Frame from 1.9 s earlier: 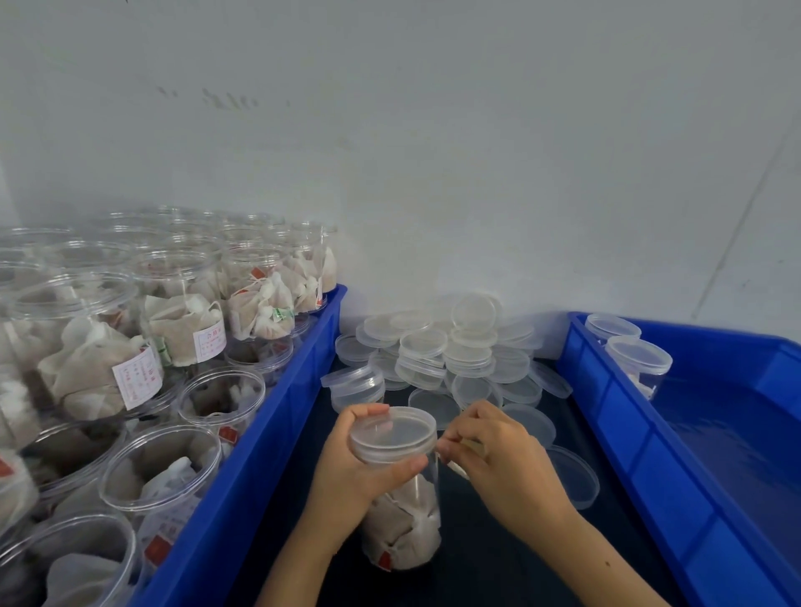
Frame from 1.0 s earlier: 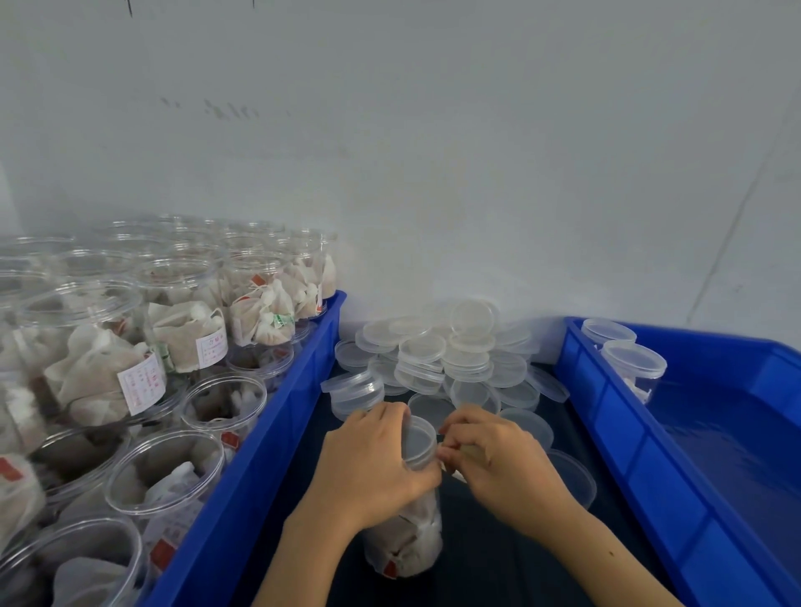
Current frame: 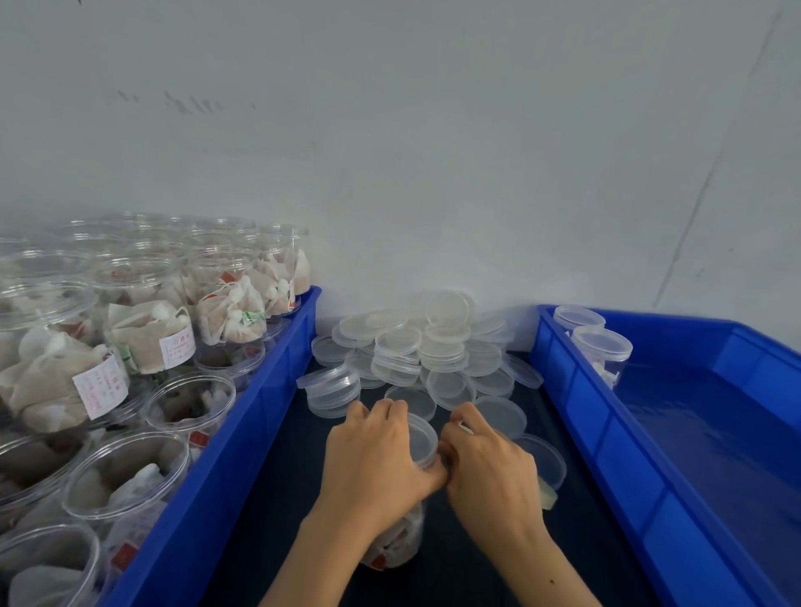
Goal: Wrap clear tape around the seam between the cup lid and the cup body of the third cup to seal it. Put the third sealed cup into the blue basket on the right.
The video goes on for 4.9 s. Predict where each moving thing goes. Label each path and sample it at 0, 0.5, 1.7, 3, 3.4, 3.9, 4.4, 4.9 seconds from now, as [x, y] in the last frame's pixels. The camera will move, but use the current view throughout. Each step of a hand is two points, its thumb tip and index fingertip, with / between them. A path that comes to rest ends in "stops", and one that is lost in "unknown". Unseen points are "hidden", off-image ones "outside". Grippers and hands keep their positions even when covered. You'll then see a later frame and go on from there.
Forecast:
clear lidded cup with white bag: [394, 496] [397, 495] [400, 507] [387, 467] [379, 465] [372, 462] [377, 462] [436, 390]
roll of clear tape: [516, 473] [519, 472] hidden [506, 481] [496, 483] stops
left hand: [455, 445]/[412, 405] [455, 449]/[415, 402] [454, 482]/[426, 414] [429, 432]/[385, 375] [421, 453]/[391, 371] [396, 492]/[368, 421] [405, 503]/[372, 416] [450, 418]/[410, 342]
right hand: [444, 441]/[438, 448] [446, 431]/[439, 437] [449, 379]/[446, 392] [457, 498]/[447, 429] [425, 440]/[433, 391] [390, 442]/[391, 400] [390, 466]/[394, 401] [412, 406]/[450, 354]

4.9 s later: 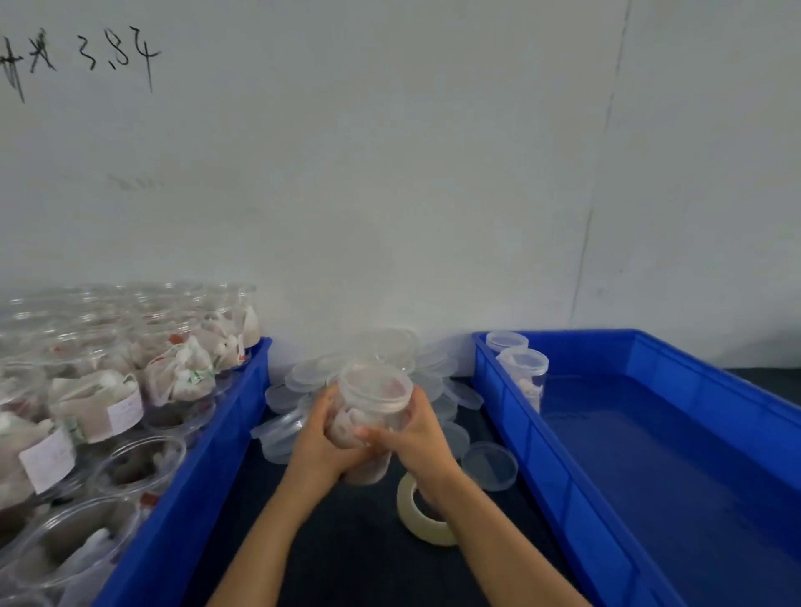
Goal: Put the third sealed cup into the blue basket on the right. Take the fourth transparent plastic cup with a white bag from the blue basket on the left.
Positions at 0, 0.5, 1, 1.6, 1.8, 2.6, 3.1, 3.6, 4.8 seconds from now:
clear lidded cup with white bag: [369, 421] [544, 352] [560, 399] [552, 408] [551, 409] [543, 403] stops
clear labeled cup with white bag: outside outside outside outside outside outside outside outside [289, 419]
left hand: [388, 444]/[350, 380] [575, 359]/[527, 321] [557, 404]/[550, 355] [542, 413]/[534, 360] [553, 409]/[529, 368] [343, 508]/[342, 500] [301, 523]/[302, 483] [45, 470]/[22, 419] [327, 437]/[247, 401]
right hand: [351, 438]/[385, 387] [520, 348]/[551, 325] [539, 398]/[564, 375] [536, 420]/[540, 385] [536, 397]/[559, 375] [348, 516]/[327, 503] [298, 504]/[284, 501] [51, 441]/[16, 429] [295, 402]/[305, 377]

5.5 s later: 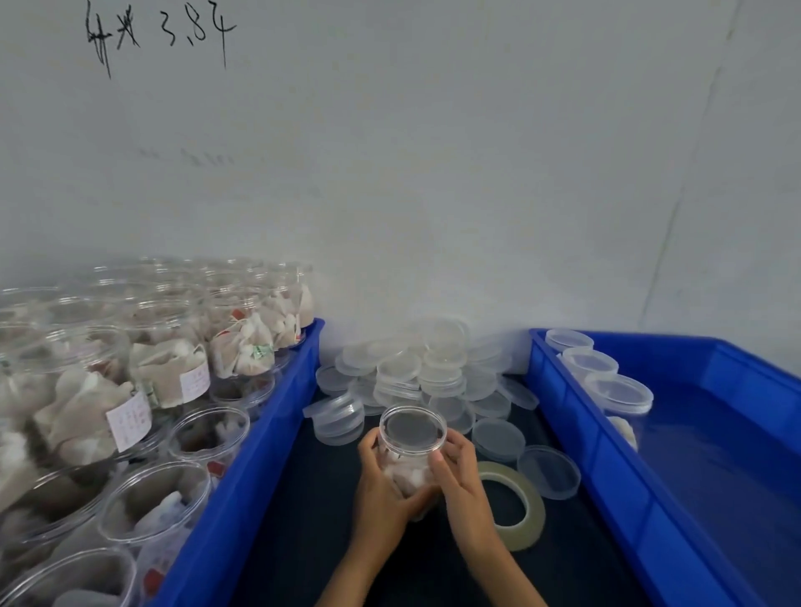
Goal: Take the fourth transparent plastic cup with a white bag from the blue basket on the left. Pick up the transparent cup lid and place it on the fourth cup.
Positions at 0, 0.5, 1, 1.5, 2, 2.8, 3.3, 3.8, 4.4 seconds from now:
clear labeled cup with white bag: [411, 453] [409, 459] [402, 455] [399, 454] [401, 455] [425, 461] [393, 454] [398, 471] [404, 485]
round transparent cup lid: [548, 472] [548, 472] [547, 469] [542, 465] [543, 430] [462, 410] [451, 427] [439, 433] [431, 436]
left hand: [446, 486]/[391, 424] [427, 496]/[380, 436] [430, 496]/[385, 443] [428, 497]/[377, 434] [430, 500]/[378, 435] [443, 508]/[412, 425] [379, 448]/[379, 437] [379, 458]/[392, 452] [382, 459]/[436, 488]
right hand: [430, 456]/[434, 430] [461, 543]/[471, 502] [538, 475]/[553, 445] [547, 499]/[517, 431] [531, 448]/[521, 393] [472, 414]/[450, 405] [449, 450]/[456, 427] [428, 449]/[427, 403] [422, 465]/[397, 409]

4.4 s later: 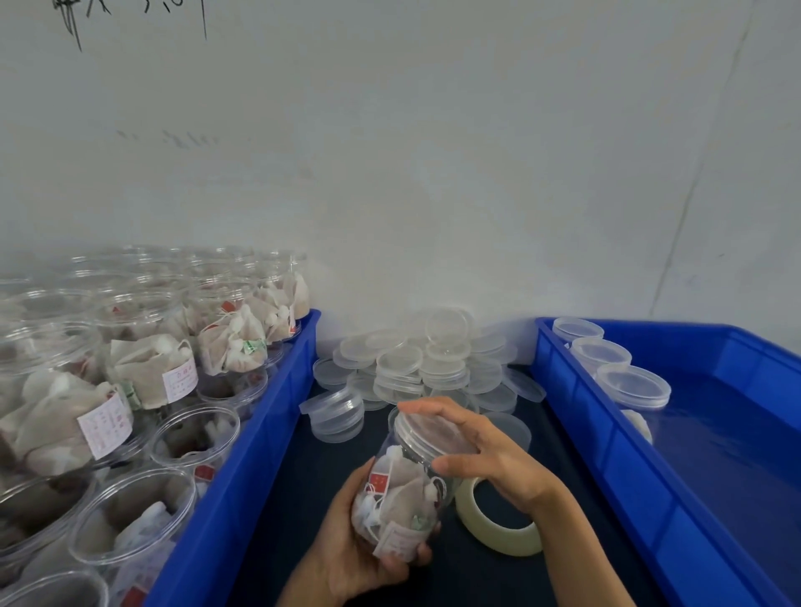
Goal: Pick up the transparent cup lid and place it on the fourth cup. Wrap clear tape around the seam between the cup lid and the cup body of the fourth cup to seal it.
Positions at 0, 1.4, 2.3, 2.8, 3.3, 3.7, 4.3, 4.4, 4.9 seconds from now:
clear labeled cup with white bag: [407, 488] [411, 471] [405, 467] [410, 467] [407, 477] [404, 469] stops
round transparent cup lid: [436, 437] [449, 428] [444, 419] [439, 417] [410, 441] [405, 434] stops
left hand: [382, 463]/[441, 492] [395, 459]/[402, 455] [373, 455]/[395, 455] [375, 453]/[410, 454] [441, 510]/[390, 428] [438, 500]/[383, 429] [486, 511]/[472, 474] [479, 507]/[465, 476] [473, 503]/[468, 494]
right hand: [426, 470]/[398, 409] [424, 409]/[423, 384] [417, 413]/[411, 379] [415, 421]/[429, 387] [387, 470]/[420, 385] [478, 556]/[487, 483] [515, 551]/[511, 530] [518, 557]/[514, 533] [498, 559]/[498, 533]

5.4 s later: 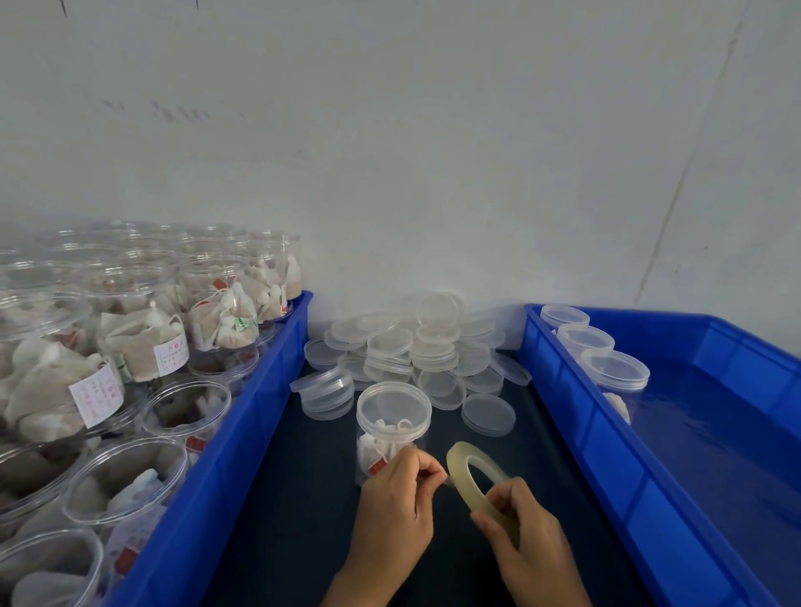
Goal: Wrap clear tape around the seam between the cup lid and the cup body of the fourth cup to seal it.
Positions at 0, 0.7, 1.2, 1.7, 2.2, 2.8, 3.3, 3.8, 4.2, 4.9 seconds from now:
roll of clear tape: [483, 488] [475, 460] [450, 434] [473, 445] [500, 457] hidden hidden [507, 436] [490, 419] [491, 399]
clear labeled cup with white bag: [392, 437] [388, 443] [390, 443] [406, 478] [402, 469] stops
round transparent cup lid: [394, 409] [392, 409] [391, 408] [408, 418] [403, 412] [404, 414] [403, 413] [400, 414] stops
left hand: [442, 477]/[438, 477] [413, 448]/[410, 450] [401, 432]/[405, 436] [412, 409]/[415, 414] [422, 440]/[398, 381] [414, 415]/[404, 403] [405, 419]/[402, 405] [402, 415]/[401, 406] stops
right hand: [463, 523]/[473, 502] [439, 462]/[442, 479] [427, 437]/[424, 459] [436, 411]/[442, 446] [440, 407]/[452, 441] [426, 409]/[439, 439] [421, 407]/[433, 438] [421, 407]/[430, 435] [429, 423]/[424, 414] [419, 396]/[430, 398]

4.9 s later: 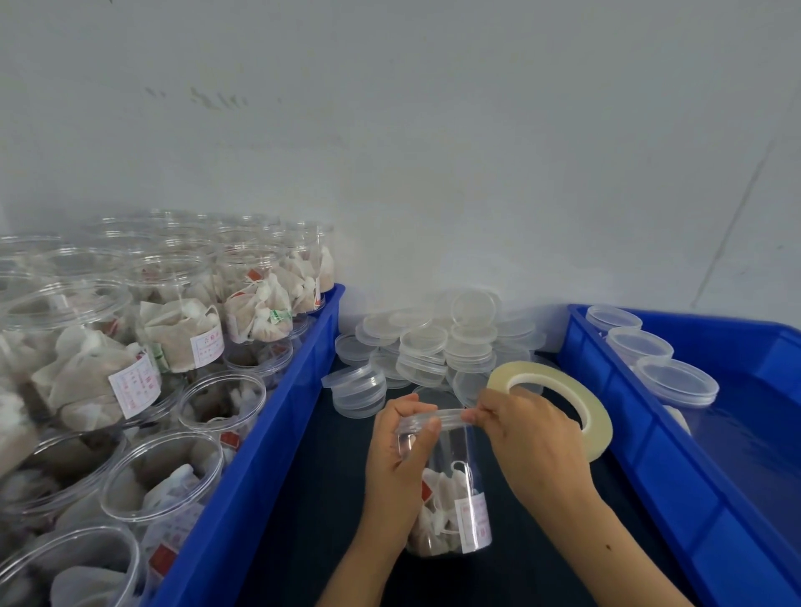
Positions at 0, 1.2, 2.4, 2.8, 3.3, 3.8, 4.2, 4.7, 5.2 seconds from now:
roll of clear tape: [549, 412] hidden [515, 490] [511, 441] [512, 463] hidden hidden hidden [496, 438]
clear labeled cup with white bag: [444, 483] [440, 485] [458, 483] [448, 477] [430, 478] [431, 490] [431, 486] [428, 482] [423, 485]
left hand: [440, 422]/[436, 412] [436, 422]/[439, 415] [474, 444]/[428, 387] [473, 421]/[429, 397] [464, 438]/[427, 398] [447, 436]/[431, 412] [432, 430]/[419, 419] [468, 431]/[404, 389] [460, 439]/[405, 398]
right hand: [462, 402]/[473, 404] [458, 416]/[486, 450] [455, 425]/[448, 403] [475, 430]/[458, 396] [484, 432]/[501, 445] [480, 420]/[462, 405] [468, 419]/[449, 390] [467, 433]/[453, 387] [478, 433]/[477, 446]

